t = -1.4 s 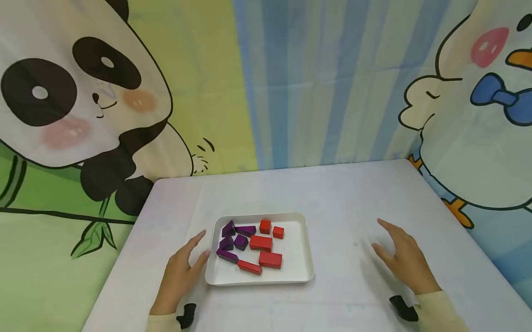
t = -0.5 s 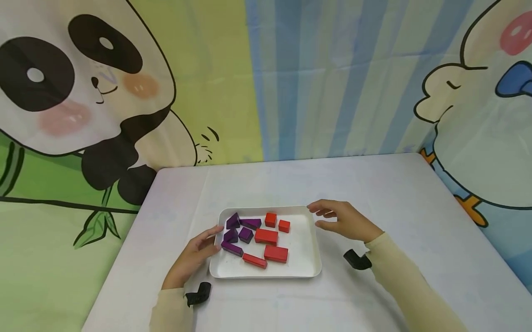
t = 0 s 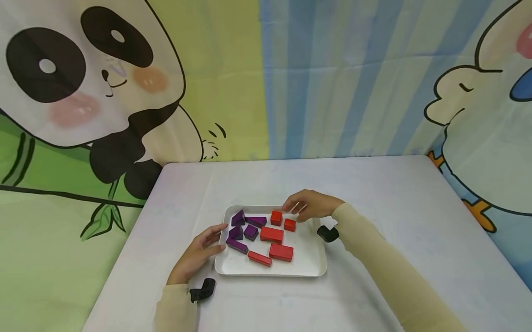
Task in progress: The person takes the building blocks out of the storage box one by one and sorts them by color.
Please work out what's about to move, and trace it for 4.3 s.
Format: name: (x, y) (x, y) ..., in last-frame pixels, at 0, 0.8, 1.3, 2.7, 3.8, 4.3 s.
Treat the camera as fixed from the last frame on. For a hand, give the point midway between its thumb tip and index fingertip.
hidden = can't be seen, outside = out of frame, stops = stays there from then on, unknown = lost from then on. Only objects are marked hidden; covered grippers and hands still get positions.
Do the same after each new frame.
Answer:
small red cube: (289, 225) (290, 225) (299, 214) (332, 211) stops
right hand: (288, 217) (289, 225) (298, 217) (330, 205) (278, 215) (274, 219)

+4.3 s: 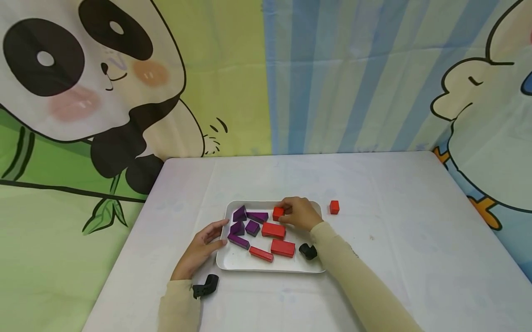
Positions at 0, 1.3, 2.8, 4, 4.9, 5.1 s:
larger red cube: (278, 213) (333, 199) (352, 205) stops
red notched block: (274, 231) (274, 231) (274, 231) (274, 231) (276, 226) (282, 222)
right hand: (276, 215) (332, 199) (350, 200) (280, 223) (272, 231) (278, 225)

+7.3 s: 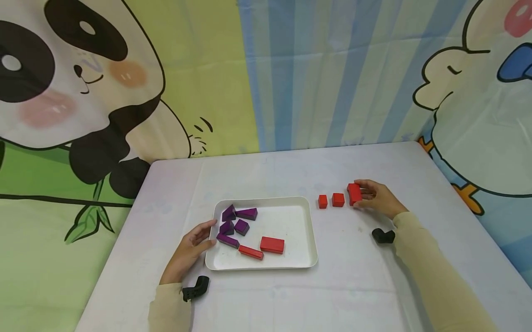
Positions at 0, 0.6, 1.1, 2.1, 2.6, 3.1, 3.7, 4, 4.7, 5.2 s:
red rectangular block: (272, 245) (272, 245) (272, 245) (272, 245) (272, 245) (272, 242) (276, 226) (286, 218) (325, 196) (354, 191)
right hand: (352, 193) (353, 189) (331, 198) (276, 223) (271, 243) (270, 244) (272, 227) (282, 218) (323, 197) (351, 189)

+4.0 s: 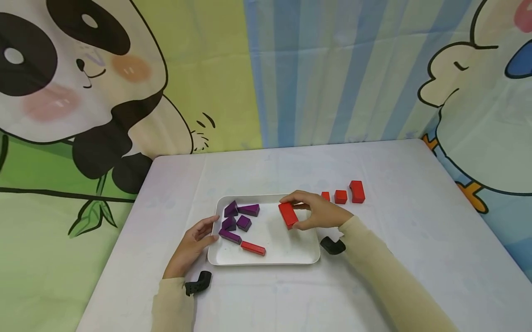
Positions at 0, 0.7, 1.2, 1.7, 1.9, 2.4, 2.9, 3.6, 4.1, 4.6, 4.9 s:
red rectangular block: (288, 215) (328, 193) (357, 188) (373, 186) (374, 188) stops
right hand: (285, 215) (326, 194) (354, 186) (372, 185) (373, 187) (373, 188) (360, 179) (319, 194) (284, 207) (264, 225) (257, 237)

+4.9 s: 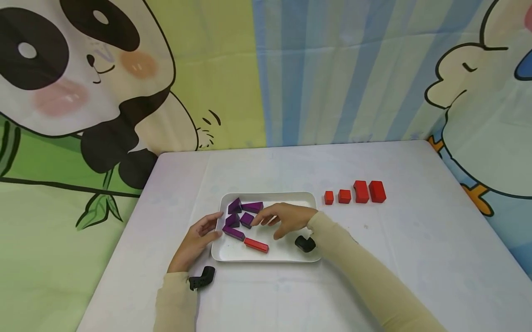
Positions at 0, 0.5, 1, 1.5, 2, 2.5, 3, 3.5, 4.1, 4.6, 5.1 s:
thin red bar block: (256, 245) (256, 245) (260, 244) (266, 228) (285, 211) (313, 201) (344, 193) (376, 187) (393, 189) stops
right hand: (261, 234) (254, 249) (256, 248) (263, 231) (281, 213) (310, 201) (342, 193) (372, 185) (392, 188) (393, 188) (372, 177)

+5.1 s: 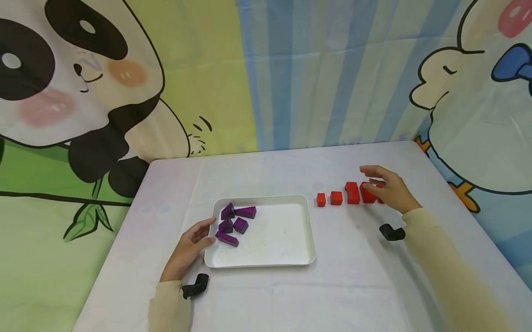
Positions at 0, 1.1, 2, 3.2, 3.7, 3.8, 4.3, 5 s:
long purple wedge block: (246, 212) (246, 212) (245, 211) (295, 195) (325, 196) (325, 200) (328, 215) (327, 218)
right hand: (362, 177) (270, 197) (247, 213) (300, 195) (329, 197) (331, 201) (333, 214) (329, 208)

